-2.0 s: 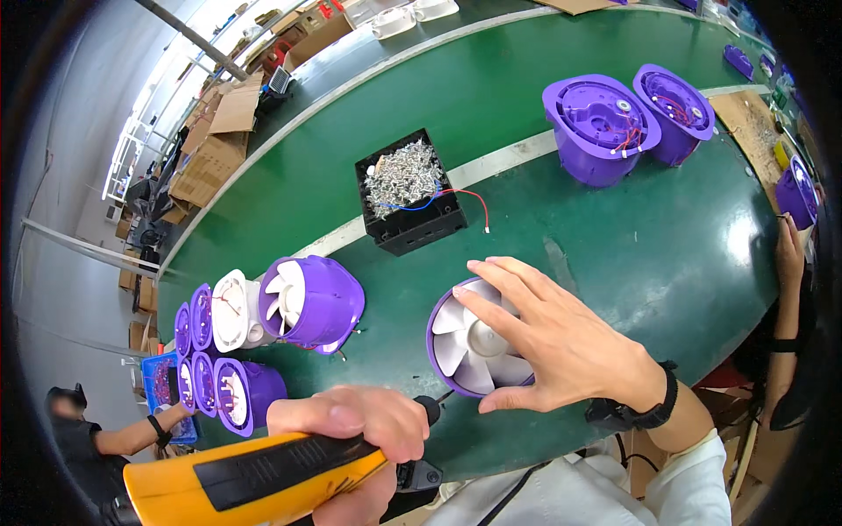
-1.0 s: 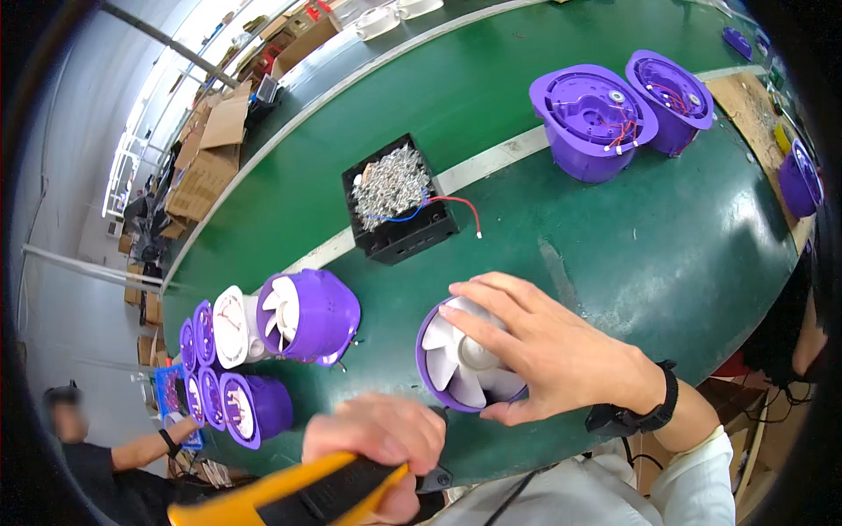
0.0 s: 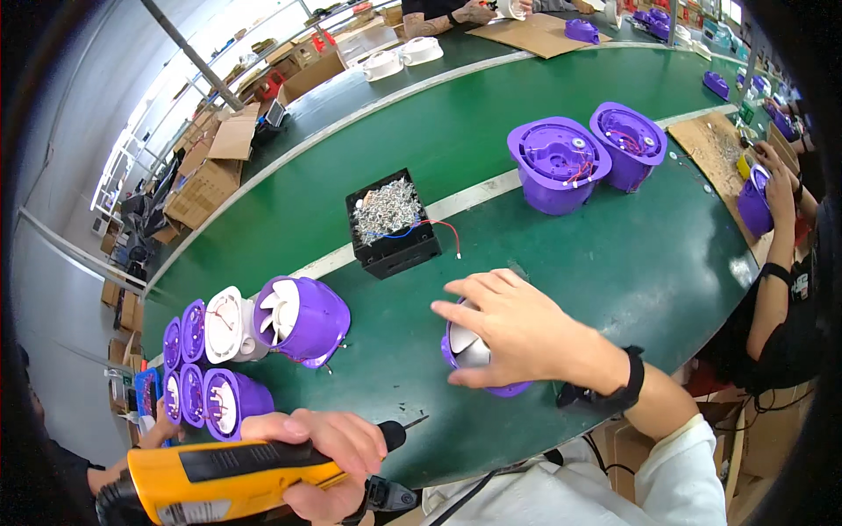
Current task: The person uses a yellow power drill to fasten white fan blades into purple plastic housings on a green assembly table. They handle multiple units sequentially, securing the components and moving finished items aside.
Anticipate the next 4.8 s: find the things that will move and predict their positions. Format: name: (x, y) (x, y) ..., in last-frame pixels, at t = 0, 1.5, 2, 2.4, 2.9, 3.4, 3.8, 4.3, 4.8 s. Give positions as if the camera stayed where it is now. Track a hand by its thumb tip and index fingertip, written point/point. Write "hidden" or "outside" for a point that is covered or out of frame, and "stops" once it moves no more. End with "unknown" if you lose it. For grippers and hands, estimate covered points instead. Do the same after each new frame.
yellow power drill: (250, 473) (282, 400) (265, 419) (256, 408) (264, 430) (302, 459) (324, 452) (326, 435) (351, 444)
purple housing with white fan: (487, 348) (449, 347) (455, 340) (454, 341) (452, 339) (453, 340) (449, 345) stops
purple plastic ring shroud: (484, 346) (446, 345) (453, 341) (452, 340) (451, 338) (452, 339) (448, 344) stops
left hand: (279, 498)/(287, 417) (343, 420)/(346, 355) (295, 437)/(296, 361) (283, 423)/(294, 357) (308, 432)/(295, 368) (337, 492)/(343, 413) (364, 487)/(365, 404) (375, 468)/(371, 386) (426, 476)/(413, 395)
right hand: (461, 374)/(450, 304) (440, 346)/(427, 309) (456, 332)/(439, 297) (456, 327)/(443, 301) (457, 325)/(445, 303) (457, 328)/(436, 298) (456, 330)/(433, 305) stops

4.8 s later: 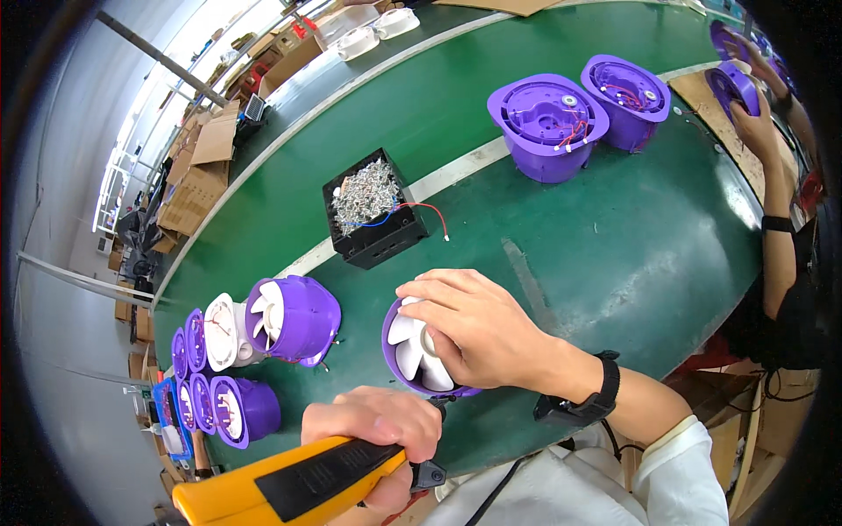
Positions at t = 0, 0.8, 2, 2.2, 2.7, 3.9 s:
yellow power drill: (303, 484) (286, 490) (254, 456) (244, 446) (192, 510) (276, 494)
purple housing with white fan: (434, 346) (432, 347) (452, 321) (450, 322) (450, 322) (447, 341)
purple plastic ring shroud: (433, 345) (431, 345) (453, 319) (447, 321) (447, 321) (447, 336)
left hand: (381, 518)/(372, 425) (354, 519)/(344, 426) (301, 460)/(283, 396) (286, 449)/(277, 389) outside/(210, 470) (338, 524)/(330, 430)
right hand: (438, 326)/(413, 310) (439, 326)/(413, 314) (451, 333)/(453, 267) (454, 369)/(430, 325) (408, 419)/(399, 409) (453, 313)/(435, 270)

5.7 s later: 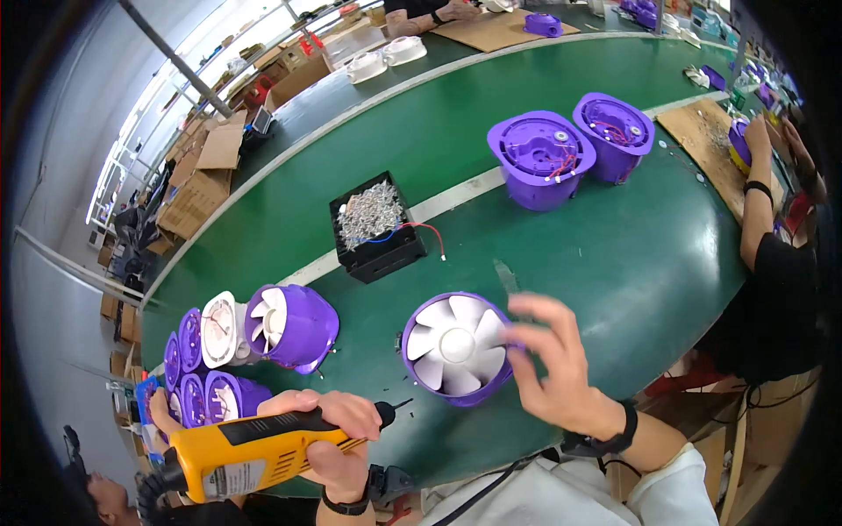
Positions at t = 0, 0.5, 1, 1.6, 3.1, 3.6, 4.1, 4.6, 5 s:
yellow power drill: (270, 447) (305, 486) (592, 376) (708, 341) (553, 322) (541, 310) (544, 311) (535, 313) (521, 369)
purple housing with white fan: (457, 347) (457, 347) (457, 347) (458, 343) (438, 343) (434, 343) stops
left hand: (310, 459)/(301, 393) outside/(173, 472) (517, 519)/(481, 315) (487, 368)/(477, 295) (480, 361)/(472, 297) (478, 363)/(470, 297) unknown
right hand: (516, 351)/(508, 326) (428, 435)/(412, 419) (522, 442)/(503, 325) (711, 389)/(669, 300) (500, 372)/(516, 300) (506, 362)/(513, 296) (515, 373)/(519, 293) (490, 360)/(510, 301) (465, 416)/(498, 353)

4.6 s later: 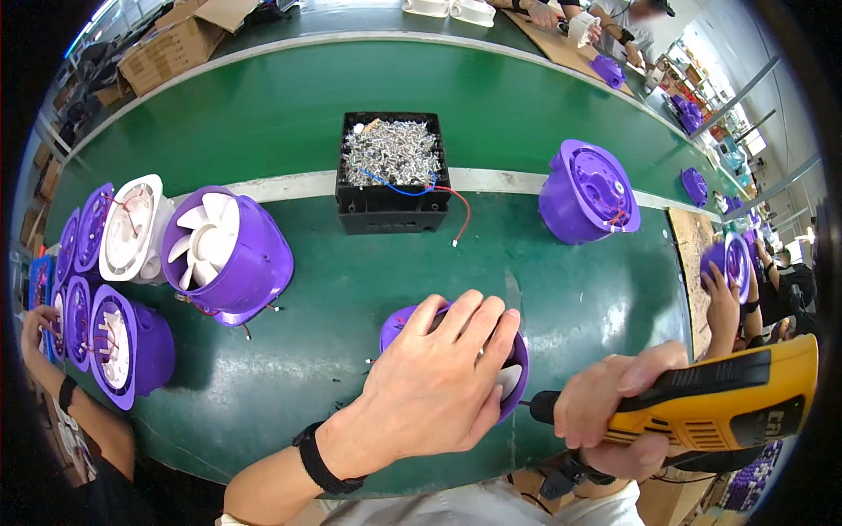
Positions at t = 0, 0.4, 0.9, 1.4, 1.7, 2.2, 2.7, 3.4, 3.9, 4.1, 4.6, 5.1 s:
yellow power drill: (704, 405) (683, 453) (750, 443) (708, 475) (703, 492) (690, 458) (653, 428) (563, 348) (565, 332) (569, 332) (566, 363) (561, 360)
purple housing with white fan: (457, 362) (454, 366) (471, 365) (478, 370) (581, 357) (572, 353) (524, 355) (493, 334) (559, 325) (515, 337) (495, 335) (480, 332)
purple plastic ring shroud: (463, 364) (462, 368) (474, 368) (490, 374) (597, 356) (601, 359) (552, 359) (522, 345) (567, 398) (505, 338) (482, 325) (460, 321)
left hand: (489, 391)/(512, 319) (493, 392)/(512, 321) (488, 408)/(509, 339) (480, 421)/(491, 340) (573, 404)/(607, 331) (561, 402)/(609, 341) (504, 406)/(548, 343) (494, 293)/(521, 266) (483, 361)/(576, 321) (443, 282)/(480, 230) (457, 274)/(464, 263) (419, 280)/(432, 247)
right hand: (655, 444)/(635, 370) (603, 497)/(613, 423) (747, 470)/(751, 366) (695, 499)/(685, 456) (679, 517)/(677, 476) (670, 487)/(660, 445) (625, 435)/(633, 396) (551, 369)/(565, 337) (551, 356)/(583, 333) (557, 360)/(581, 335) (563, 362)/(541, 355) (550, 356)/(541, 356)

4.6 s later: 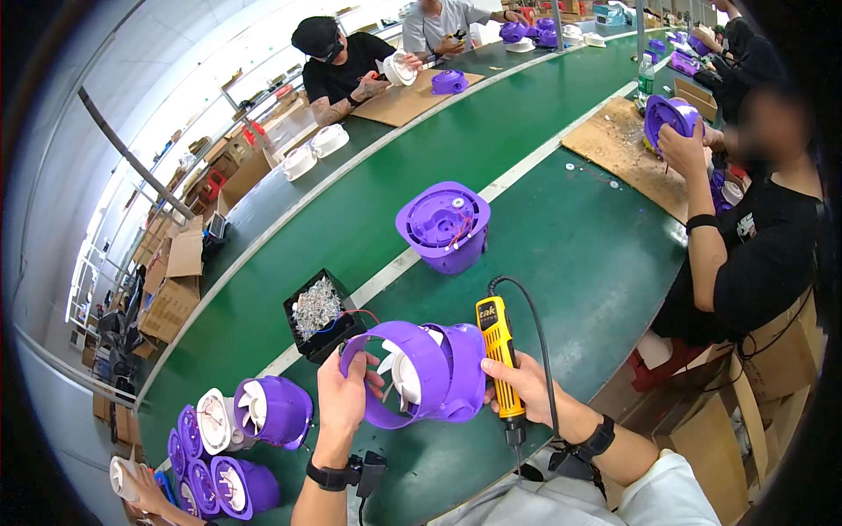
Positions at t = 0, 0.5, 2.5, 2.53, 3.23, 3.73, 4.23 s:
yellow power drill: (500, 358) (508, 355) outside outside outside (238, 508) (261, 481)
purple housing with white fan: (438, 371) (441, 373) (536, 257) stops
purple plastic ring shroud: (395, 375) (322, 385) (537, 249) stops
purple housing with white fan: (272, 410) (272, 410) (269, 413) (273, 411) (373, 401) (406, 387) (389, 406)
left hand: (363, 356)/(371, 346) (315, 375)/(315, 358) outside outside outside (261, 508)/(255, 469) (283, 504)/(286, 443)
right hand: (482, 362)/(482, 363) (489, 360)/(493, 361) (286, 425)/(266, 410) (285, 422)/(266, 410) (382, 443)/(375, 433) (395, 411)/(371, 363) (383, 395)/(356, 363)

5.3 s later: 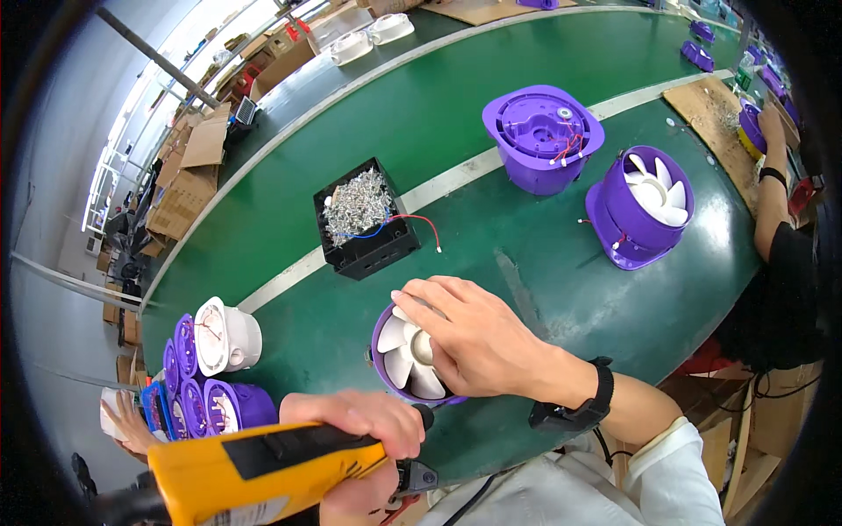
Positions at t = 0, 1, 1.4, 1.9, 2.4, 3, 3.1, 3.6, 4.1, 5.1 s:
yellow power drill: (270, 469) (241, 446) (238, 445) (232, 411) (244, 406) (227, 415) (226, 417) (238, 408) (218, 416) (234, 389)
purple housing with white fan: (422, 351) (443, 340) (442, 338) (443, 337) (430, 336) (441, 327) (441, 329) (441, 327) (439, 331) (442, 322)
left hand: (333, 510)/(341, 409) (276, 474)/(292, 380) (298, 469)/(304, 370) (271, 450)/(289, 360) (279, 419)/(281, 344) (254, 434)/(272, 348) (262, 440)/(282, 347) (279, 436)/(307, 346) (258, 439)/(274, 349) (284, 406)/(293, 317)
right hand: (441, 338)/(409, 294) (454, 382)/(424, 292) (452, 382)/(419, 295) (453, 381)/(414, 299) (434, 370)/(405, 285) (452, 367)/(432, 270) (454, 372)/(426, 277) (456, 373)/(425, 280) (458, 374)/(416, 284) (463, 369)/(428, 274)

